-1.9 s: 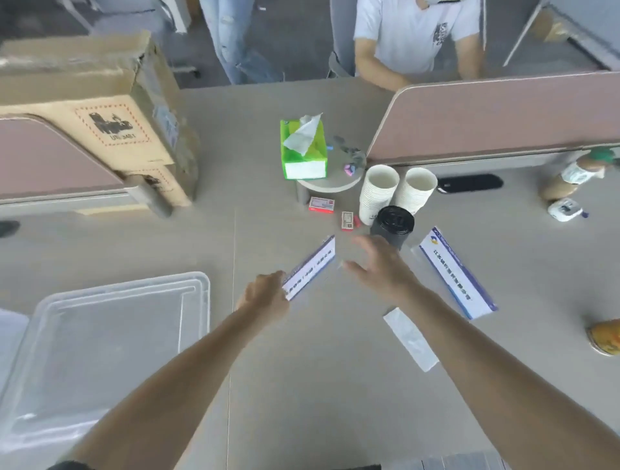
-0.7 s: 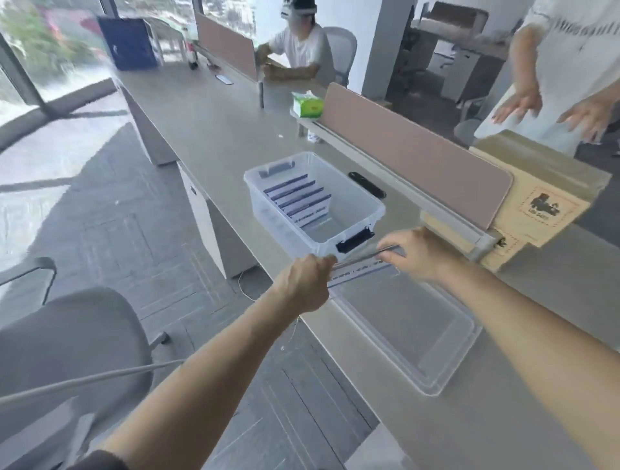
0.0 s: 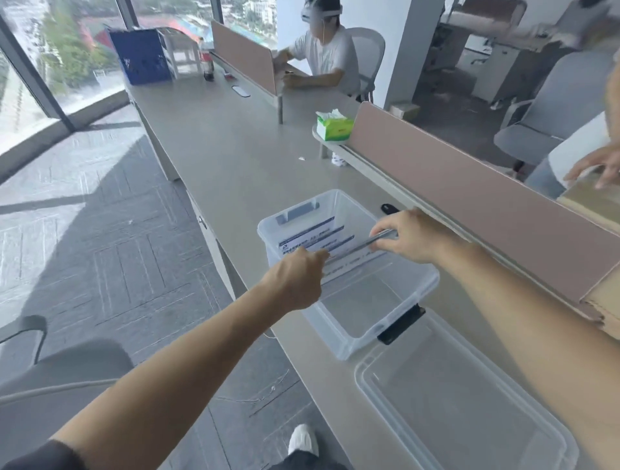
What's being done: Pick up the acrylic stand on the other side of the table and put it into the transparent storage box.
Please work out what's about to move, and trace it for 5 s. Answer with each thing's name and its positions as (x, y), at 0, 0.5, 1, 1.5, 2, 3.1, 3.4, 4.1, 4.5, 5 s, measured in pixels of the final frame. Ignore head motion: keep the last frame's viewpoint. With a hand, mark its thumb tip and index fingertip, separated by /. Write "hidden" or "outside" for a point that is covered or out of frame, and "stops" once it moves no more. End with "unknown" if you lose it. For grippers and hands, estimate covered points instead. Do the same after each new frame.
acrylic name stand with blue-and-white card: (355, 254) (360, 243) (367, 270) (360, 276) (353, 269) stops
left hand: (314, 269)/(318, 266) (323, 248)/(327, 252) (340, 284)/(344, 285) (326, 291)/(333, 294) (322, 281)/(327, 284) (364, 260)/(355, 266) (413, 277)/(409, 283) outside unknown
right hand: (370, 246)/(369, 238) (372, 239)/(373, 239) (381, 265)/(377, 264) (381, 258)/(381, 255) (377, 257)/(370, 253) (382, 247)/(385, 245) (463, 283)/(460, 282) unknown

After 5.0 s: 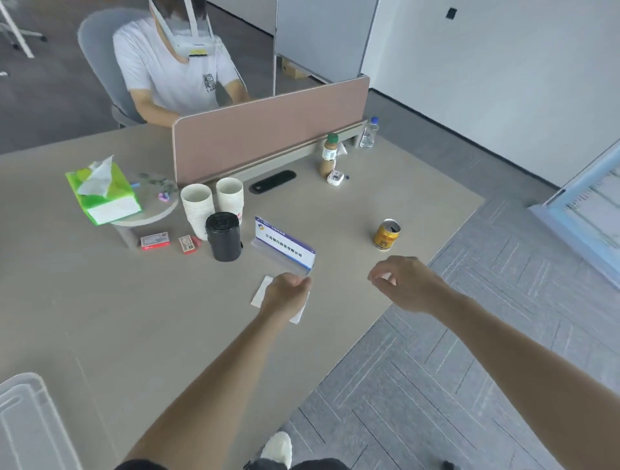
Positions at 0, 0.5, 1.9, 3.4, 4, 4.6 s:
acrylic name stand with blue-and-white card: (284, 245) (276, 236) (230, 337) hidden outside outside
left hand: (307, 278)/(301, 296) (316, 235)/(295, 253) (238, 367)/(236, 368) unknown
right hand: (375, 277)/(370, 281) (329, 223)/(318, 219) (233, 300)/(234, 295) unknown

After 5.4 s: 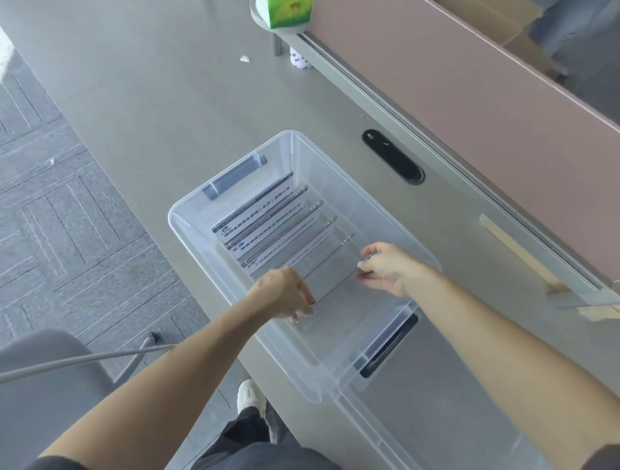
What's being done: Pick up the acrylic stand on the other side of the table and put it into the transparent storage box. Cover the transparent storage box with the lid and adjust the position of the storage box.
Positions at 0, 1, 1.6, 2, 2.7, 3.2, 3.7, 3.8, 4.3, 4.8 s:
acrylic name stand with blue-and-white card: (336, 286) (331, 288) (330, 287) (330, 288) (330, 287) (330, 287) (345, 276) stops
left hand: (312, 310)/(312, 306) (307, 310)/(306, 307) (306, 310)/(305, 307) (304, 313)/(304, 310) (307, 310)/(307, 307) (304, 309)/(305, 307) (408, 333)/(394, 323) (429, 409)/(421, 377) (441, 400)/(460, 341) (425, 350)/(448, 305)
right hand: (361, 269)/(359, 257) (358, 266)/(357, 256) (358, 266)/(357, 256) (358, 269)/(357, 256) (360, 265)/(357, 253) (361, 264)/(357, 255) (492, 333)/(486, 335) (531, 437)/(535, 446) outside (489, 410)/(512, 365)

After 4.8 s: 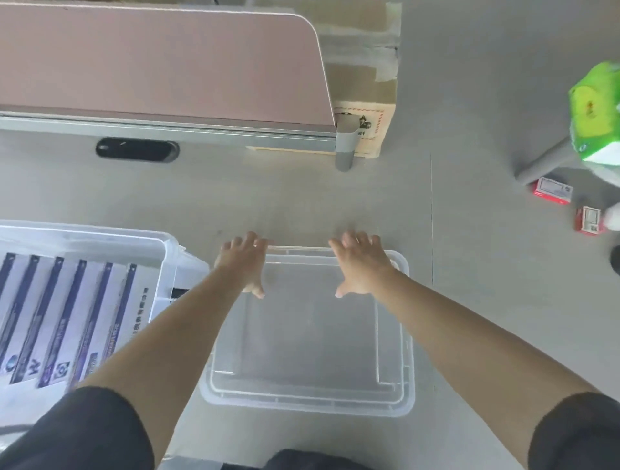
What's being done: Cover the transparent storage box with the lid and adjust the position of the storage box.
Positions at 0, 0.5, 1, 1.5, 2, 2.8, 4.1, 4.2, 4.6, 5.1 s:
acrylic name stand with blue-and-white card: (93, 322) (93, 322) (93, 322) (93, 322) (93, 322) (93, 322) (93, 322) (93, 322) (93, 322) (117, 289)
acrylic name stand with blue-and-white card: (126, 310) (126, 310) (126, 310) (126, 310) (126, 310) (126, 310) (126, 310) (126, 310) (126, 310) (141, 292)
transparent plastic lid: (308, 331) (311, 330) (316, 311) (274, 456) (235, 457) outside (33, 336) (39, 338) (54, 325) (86, 287)
transparent storage box with black latches: (82, 320) (82, 320) (82, 320) (82, 320) (82, 320) (82, 320) (82, 320) (82, 320) (82, 320) (107, 287)
left hand: (263, 296)/(263, 242) (261, 289)/(263, 243) (251, 266)/(248, 224) (173, 377)/(169, 326) (119, 423)/(95, 324) outside outside outside outside outside
right hand: (340, 297)/(338, 246) (344, 292)/(351, 256) (372, 290)/(391, 278) outside outside outside/(227, 447) (118, 335)/(126, 296) (121, 339)/(133, 300) (139, 325)/(147, 291) (169, 271)/(186, 240)

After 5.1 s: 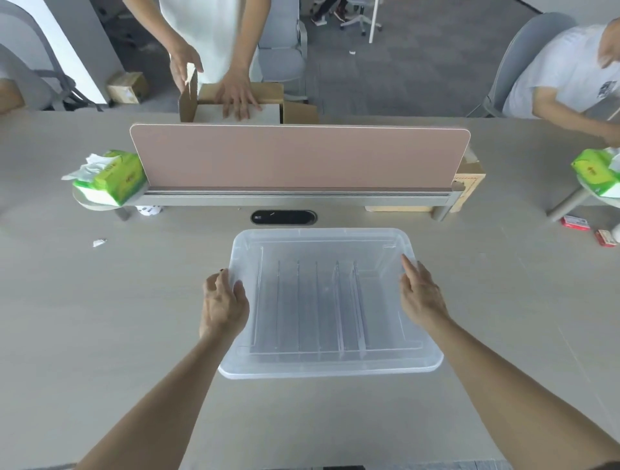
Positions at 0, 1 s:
left hand: (236, 283)/(230, 273) (279, 286)/(240, 264)
right hand: (404, 274)/(404, 255) (368, 278)/(421, 266)

